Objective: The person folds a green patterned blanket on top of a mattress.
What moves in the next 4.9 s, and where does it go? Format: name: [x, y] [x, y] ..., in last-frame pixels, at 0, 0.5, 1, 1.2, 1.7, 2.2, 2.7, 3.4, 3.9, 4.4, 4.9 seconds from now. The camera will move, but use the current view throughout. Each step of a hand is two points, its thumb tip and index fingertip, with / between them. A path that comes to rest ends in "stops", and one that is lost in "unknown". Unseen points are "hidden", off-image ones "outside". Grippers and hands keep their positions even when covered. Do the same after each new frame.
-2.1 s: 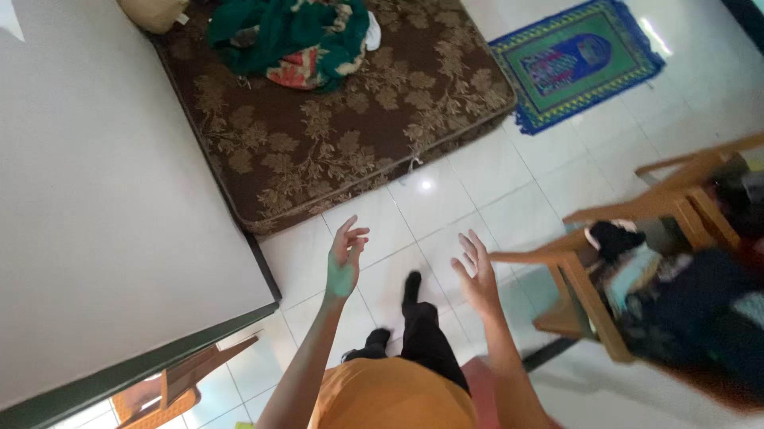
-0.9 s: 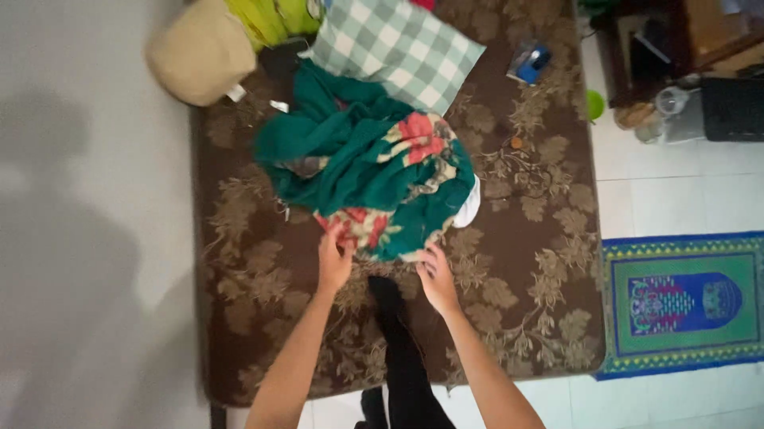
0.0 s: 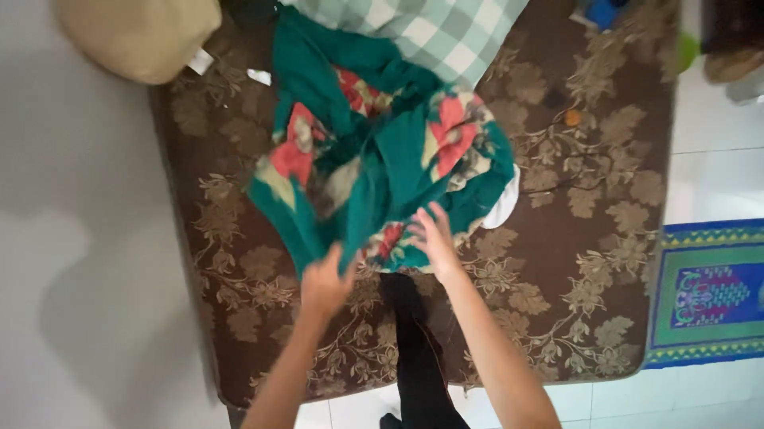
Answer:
green floral blanket: [376, 155] [371, 324] outside outside outside outside outside outside outside outside outside
left hand: [360, 260]/[342, 246] outside outside outside outside outside outside outside outside outside outside
right hand: [422, 211]/[433, 198] [423, 375]/[425, 370] outside outside outside outside outside outside outside outside outside

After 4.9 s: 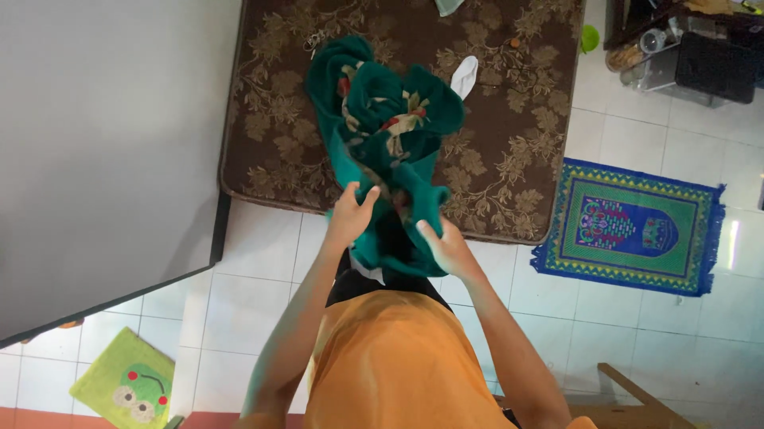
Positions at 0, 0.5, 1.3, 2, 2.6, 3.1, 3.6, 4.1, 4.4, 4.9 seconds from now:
green floral blanket: [388, 149] [386, 145] [389, 151] [391, 151] [385, 149] [384, 150] [382, 151] [381, 151] [379, 151] [403, 168]
left hand: [377, 185]/[355, 180] [393, 209]/[367, 184] [364, 239]/[354, 214] [390, 190]/[389, 196] [404, 203]/[398, 184] [399, 197]/[408, 198] [404, 206]/[411, 198] [398, 216]/[390, 203] [402, 225]/[392, 195] [377, 242]/[370, 224]
right hand: [424, 222]/[420, 218] [400, 228]/[400, 214] [428, 176]/[423, 182] [434, 187]/[440, 201] [408, 215]/[418, 173] [405, 207]/[416, 175] [419, 199]/[413, 176] [412, 217]/[400, 201] [411, 204]/[417, 199] [530, 177]/[540, 181]

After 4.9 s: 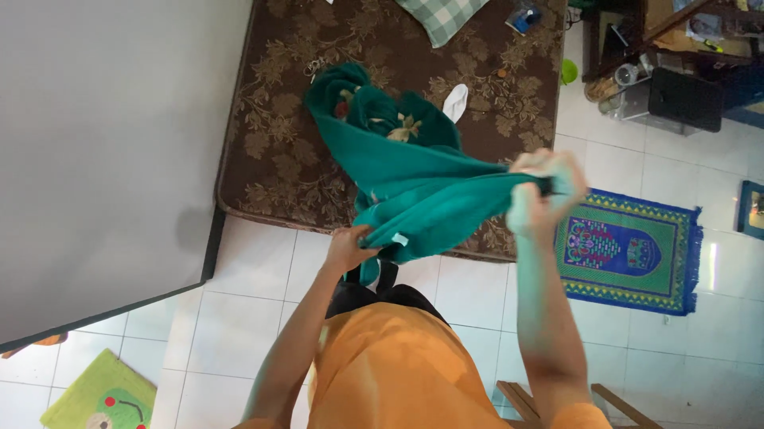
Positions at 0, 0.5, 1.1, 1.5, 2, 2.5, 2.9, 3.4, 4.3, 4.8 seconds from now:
green floral blanket: [406, 176] [437, 176] [380, 173] [378, 176] [386, 189] [396, 179] [416, 191] [413, 165] [407, 160] [407, 158]
left hand: [376, 252]/[370, 234] [303, 192]/[299, 182] [376, 212]/[379, 195] [369, 230]/[373, 209] [333, 238]/[322, 212] [275, 221]/[274, 211] [229, 195]/[253, 203] [382, 190]/[390, 202] [410, 218]/[419, 196] [392, 209]/[401, 194]
right hand: [527, 179]/[536, 182] [707, 174]/[715, 182] [363, 248]/[402, 217] [391, 226]/[397, 215] [438, 212]/[442, 210] [520, 190]/[520, 185] [621, 200]/[591, 223] [435, 208]/[446, 223] [448, 176]/[430, 153] [405, 228]/[421, 213]

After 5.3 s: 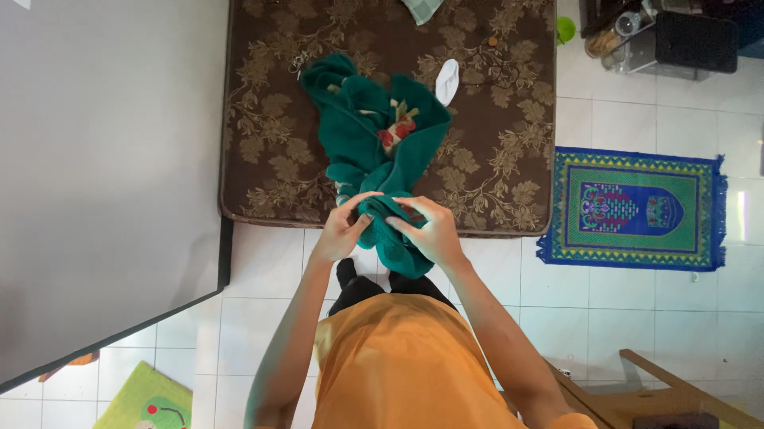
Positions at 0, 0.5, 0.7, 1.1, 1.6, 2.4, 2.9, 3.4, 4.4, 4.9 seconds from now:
green floral blanket: [380, 153] [379, 158] [379, 159] [378, 160] [377, 159] [377, 165] [375, 165] [382, 168] [385, 180] [382, 172]
left hand: [374, 213]/[382, 197] [368, 219]/[376, 201] [370, 223]/[377, 205] [365, 219]/[365, 201] [340, 216]/[338, 200] [313, 218]/[314, 209] [302, 215]/[302, 209] [294, 217]/[299, 212] [294, 219]/[298, 214] [330, 233]/[329, 225]
right hand: [390, 222]/[392, 198] [385, 229]/[387, 203] [389, 228]/[391, 203] [408, 222]/[411, 198] [420, 212]/[419, 194] [432, 207]/[438, 192] [446, 230]/[439, 222] [465, 212]/[461, 200] [503, 260]/[487, 234] [463, 212]/[481, 205]

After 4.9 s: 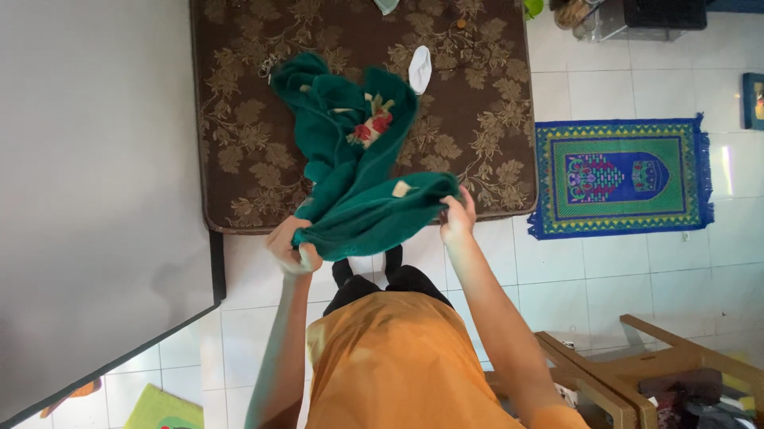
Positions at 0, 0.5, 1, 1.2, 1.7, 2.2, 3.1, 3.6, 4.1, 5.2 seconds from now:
green floral blanket: [358, 167] [353, 165] [352, 165] [354, 170] [356, 170] [359, 188] [356, 163] [361, 163] [352, 164] [351, 164]
left hand: [307, 235]/[306, 226] [308, 249]/[308, 235] [263, 236]/[273, 230] [272, 235]/[277, 225] [212, 248]/[249, 230] [233, 292]/[220, 252] [343, 181]/[370, 213] [257, 202]/[311, 214] [235, 229]/[283, 230] [255, 214]/[300, 218]
right hand: [447, 198]/[464, 189] [410, 195]/[415, 195] [428, 214]/[432, 223] [448, 221]/[451, 212] [501, 202]/[495, 189] [533, 239]/[533, 241] [394, 194]/[387, 194] [485, 162]/[475, 151] [498, 220]/[482, 209] [410, 245]/[408, 213]

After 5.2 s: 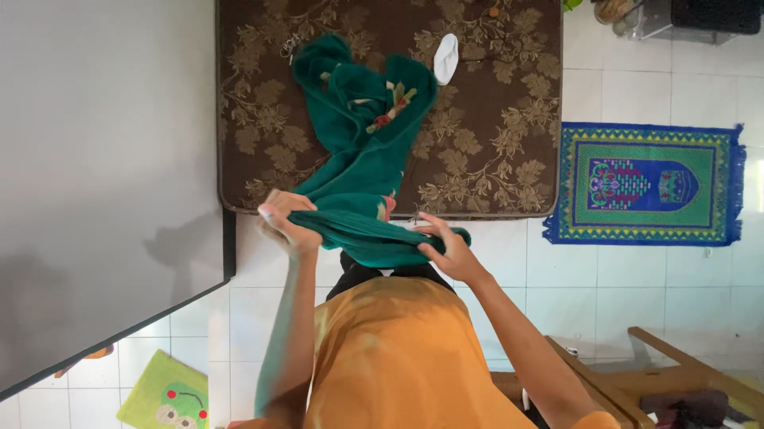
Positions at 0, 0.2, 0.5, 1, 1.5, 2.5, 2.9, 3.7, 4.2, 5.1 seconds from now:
green floral blanket: [365, 161] [366, 162] [368, 164] [366, 172] [366, 169] [367, 162] [369, 173] [372, 169] [389, 180] [366, 148]
left hand: [264, 210]/[310, 214] [259, 206]/[306, 217] [240, 205]/[292, 215] [224, 200]/[273, 216] [207, 198]/[262, 212] [198, 201]/[250, 212] [182, 228]/[241, 216] [273, 213]/[312, 222] [395, 282]/[435, 256] [312, 179]/[365, 193]
right hand: [419, 246]/[421, 214] [429, 235]/[431, 207] [442, 243]/[452, 239] [439, 288]/[448, 263] [451, 254]/[444, 239] [477, 234]/[476, 225] [484, 243]/[497, 216] [509, 218]/[497, 200] [464, 171]/[471, 178] [387, 194]/[397, 163]

